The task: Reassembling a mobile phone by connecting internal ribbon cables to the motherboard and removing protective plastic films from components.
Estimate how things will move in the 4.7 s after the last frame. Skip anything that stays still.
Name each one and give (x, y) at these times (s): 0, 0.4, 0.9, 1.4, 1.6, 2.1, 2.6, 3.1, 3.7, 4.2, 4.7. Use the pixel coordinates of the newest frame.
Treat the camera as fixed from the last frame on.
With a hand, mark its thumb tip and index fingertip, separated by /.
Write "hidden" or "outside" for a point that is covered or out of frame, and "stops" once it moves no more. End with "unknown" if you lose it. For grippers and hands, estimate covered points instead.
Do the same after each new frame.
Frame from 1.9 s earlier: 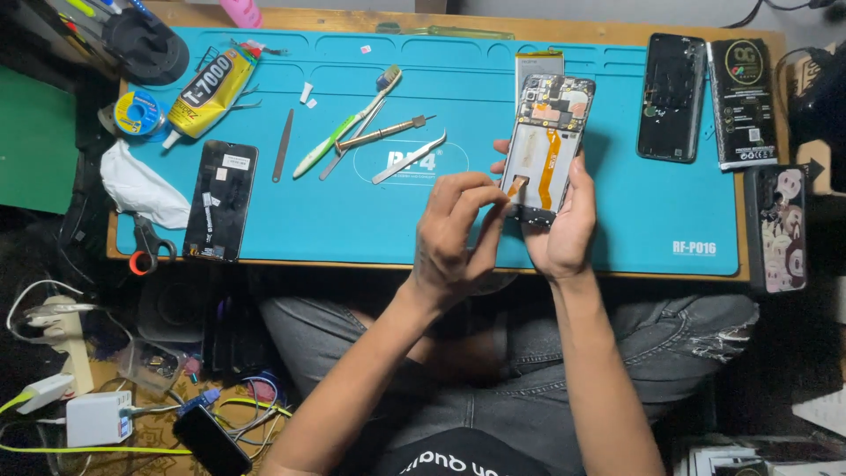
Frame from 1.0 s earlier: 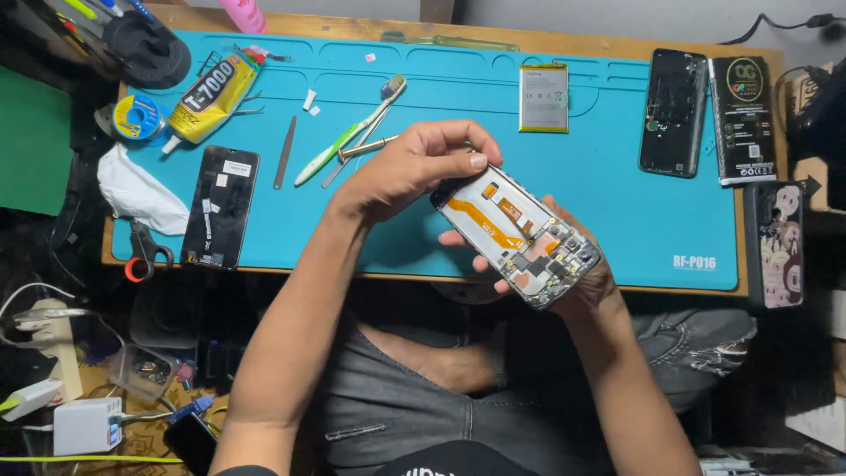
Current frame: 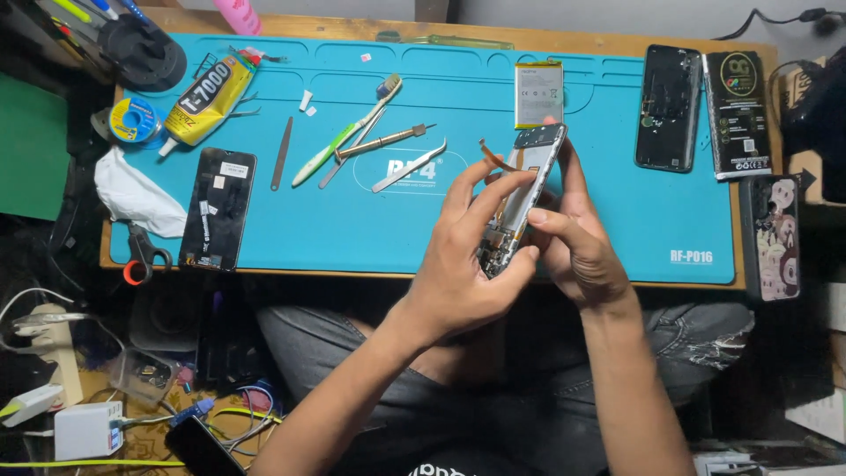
straight metal tweezers: (352, 148) (352, 148) (352, 148) (352, 148) (352, 148) (352, 148) (352, 148) (352, 148) (379, 134) (455, 111) (521, 183)
left hand: (525, 258)/(531, 176) (513, 248)/(526, 171) (520, 250)/(523, 180) (506, 245)/(521, 179) (501, 240)/(515, 176) (504, 239)/(520, 176) (505, 242)/(521, 177) (529, 242)/(532, 180) (372, 147)/(367, 149) (434, 127)/(439, 122) (487, 188)/(510, 179)
right hand: (536, 224)/(548, 125) (529, 214)/(555, 117) (533, 215)/(555, 119) (528, 198)/(552, 120) (523, 195)/(543, 123) (525, 197)/(548, 125) (525, 196)/(546, 125) (545, 191)/(564, 130) (569, 194)/(570, 132) (568, 197)/(557, 131) (557, 197)/(536, 133)

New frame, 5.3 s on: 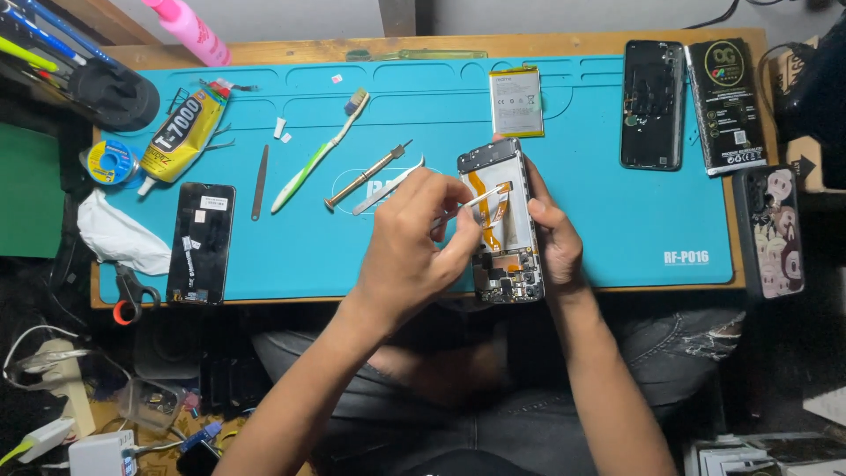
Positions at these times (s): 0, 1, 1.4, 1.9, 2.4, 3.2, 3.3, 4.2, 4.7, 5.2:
opened phone with cracked screen and orange ribbon cables: (502, 221) (509, 242) (509, 245) (506, 246) (507, 252) (499, 251) (499, 248) (479, 244) (478, 246) (467, 242)
straight metal tweezers: (476, 201) (484, 211) (478, 216) (479, 215) (478, 218) (476, 218) (473, 215) (466, 208) (463, 212) hidden
left hand: (466, 206)/(473, 200) (477, 214)/(472, 211) (480, 218)/(476, 216) (484, 216)/(478, 219) (479, 220)/(473, 221) (480, 217)/(475, 217) (478, 213)/(476, 214) (462, 216)/(470, 209) (455, 214)/(468, 208) (461, 231)/(465, 198)
right hand: (534, 197)/(520, 140) (538, 215)/(509, 163) (536, 213)/(503, 166) (534, 209)/(503, 165) (522, 209)/(493, 170) (513, 214)/(487, 163) (519, 215)/(493, 160) (505, 220)/(483, 164) (499, 223)/(477, 169) (466, 268)/(489, 160)

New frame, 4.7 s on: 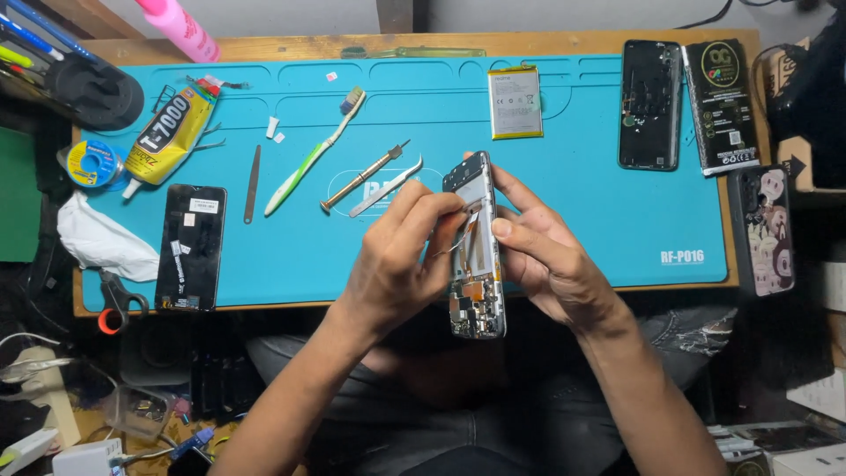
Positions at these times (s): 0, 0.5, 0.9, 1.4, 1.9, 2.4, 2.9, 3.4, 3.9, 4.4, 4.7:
opened phone with cracked screen and orange ribbon cables: (476, 245) (465, 240) (463, 234) (466, 185) (461, 184) (438, 191) (251, 286) (160, 331) (199, 306) (451, 213) (559, 176)
clear plastic sheet: hidden hidden hidden hidden hidden hidden hidden hidden hidden (261, 288) (460, 183)
left hand: (454, 212)/(467, 206) (459, 229)/(464, 196) (459, 216)/(458, 191) (454, 228)/(449, 179) (438, 221)/(452, 210) (420, 234)/(421, 221) (232, 386)/(219, 367) (191, 340)/(174, 342) (165, 364)/(157, 361) (297, 306)/(282, 302) (490, 200)/(478, 204)
right hand: (498, 221)/(475, 165) (463, 267)/(488, 157) (461, 258)/(464, 177) (456, 246)/(471, 166) (438, 240)/(469, 165) (422, 245)/(451, 165) (281, 356)/(236, 259) (196, 385)/(141, 309) (220, 364)/(187, 272) (443, 242)/(453, 151) (540, 187)/(579, 110)

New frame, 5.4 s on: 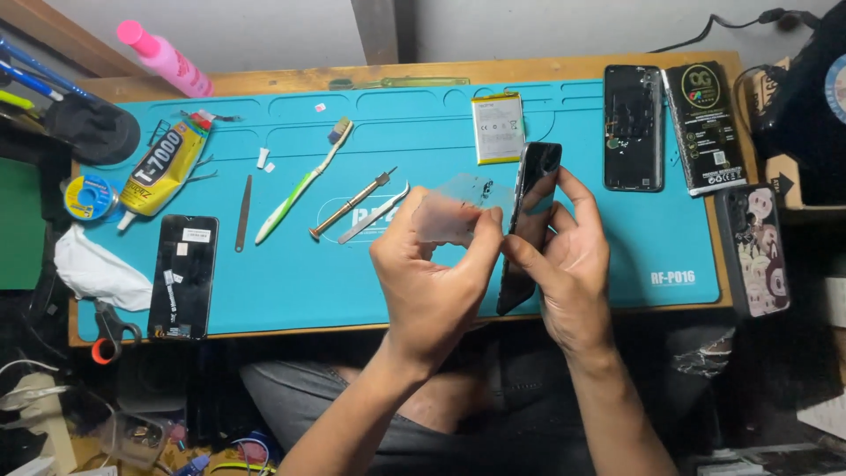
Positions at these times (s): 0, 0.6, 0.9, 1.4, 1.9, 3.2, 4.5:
opened phone with cracked screen and orange ribbon cables: (529, 227) (530, 220) (535, 213) (539, 209) (525, 205) (513, 212) (522, 236)
clear plastic sheet: (463, 209) (463, 227) (464, 233) (469, 234) (445, 228) (430, 207) (603, 179)
left hand: (494, 210)/(491, 218) (478, 218)/(473, 242) (478, 220)/(476, 236) (479, 218)/(482, 216) (469, 207)/(473, 206) (459, 220)/(462, 217) (484, 231)/(480, 219)
right hand: (497, 236)/(549, 166) (485, 242)/(558, 171) (492, 234)/(581, 169) (486, 230)/(587, 166) (475, 227)/(575, 152) (472, 244)/(553, 161) (559, 240)/(500, 206)

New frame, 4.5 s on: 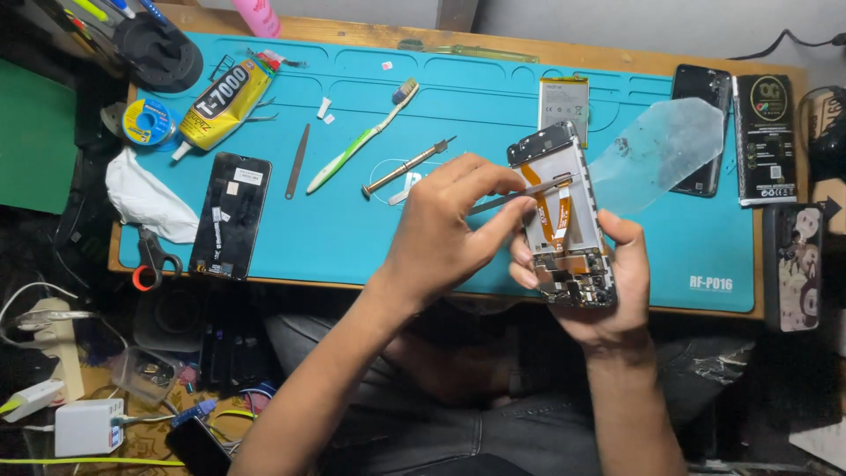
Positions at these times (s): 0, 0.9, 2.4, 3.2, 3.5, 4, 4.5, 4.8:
opened phone with cracked screen and orange ribbon cables: (562, 214) (572, 199) (548, 179) stops
straight metal tweezers: (513, 197) hidden (381, 148) stops
clear plastic sheet: (657, 155) (663, 153) (475, 137) (485, 119) (487, 127) (491, 126) (491, 126) (495, 132)
left hand: (523, 206)/(521, 193) (442, 171)/(421, 140) (506, 146)/(512, 161) (506, 149)/(509, 161) (508, 156)/(508, 166) (507, 167)/(504, 176) (509, 164)/(507, 170) (512, 178)/(506, 183)
right hand: (602, 219)/(541, 181) (577, 216)/(560, 166) (600, 131)/(544, 97) stops

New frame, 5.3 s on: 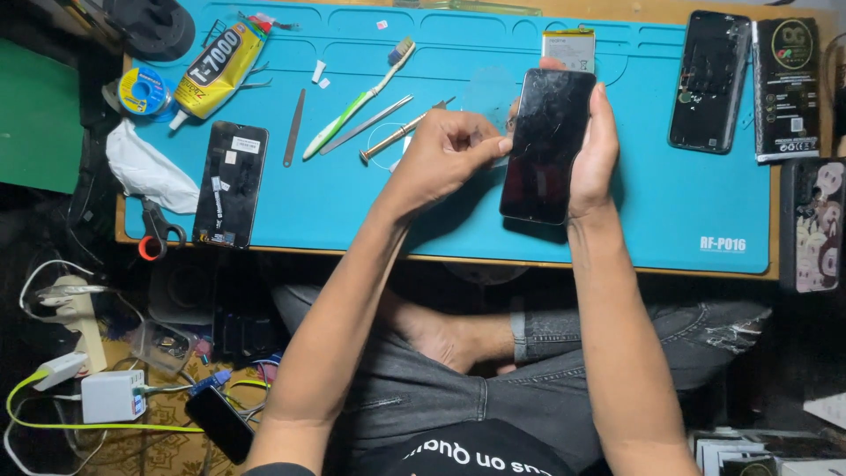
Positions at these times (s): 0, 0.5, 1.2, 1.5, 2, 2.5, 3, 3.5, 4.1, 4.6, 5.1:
opened phone with cracked screen and orange ribbon cables: (547, 147) (551, 141) (550, 144) (548, 142) (557, 134) (565, 119) (558, 119) (557, 122) (566, 104) (576, 105) (586, 104)
clear plastic sheet: (489, 103) (492, 108) (488, 111) (485, 121) (489, 124) (488, 118) (485, 119) (490, 124) (492, 145) (491, 139) (504, 150)
left hand: (506, 147)/(503, 154) (507, 145)/(500, 160) (503, 149)/(495, 163) (506, 160)/(491, 178) (509, 165)/(497, 183) (500, 157)/(497, 171) (498, 162)/(496, 169) (503, 167)/(499, 176) (506, 184)/(499, 198) (494, 173)/(493, 172) (524, 186)/(520, 187)
right hand: (598, 87)/(542, 60) (602, 83)/(546, 58) (607, 83)/(549, 56) (600, 82)/(543, 54) (616, 79)/(557, 47) (621, 93)/(545, 84) (607, 88)/(543, 80) (605, 90)/(542, 81) (621, 80)/(546, 80) (637, 90)/(558, 76) (652, 106)/(568, 76)

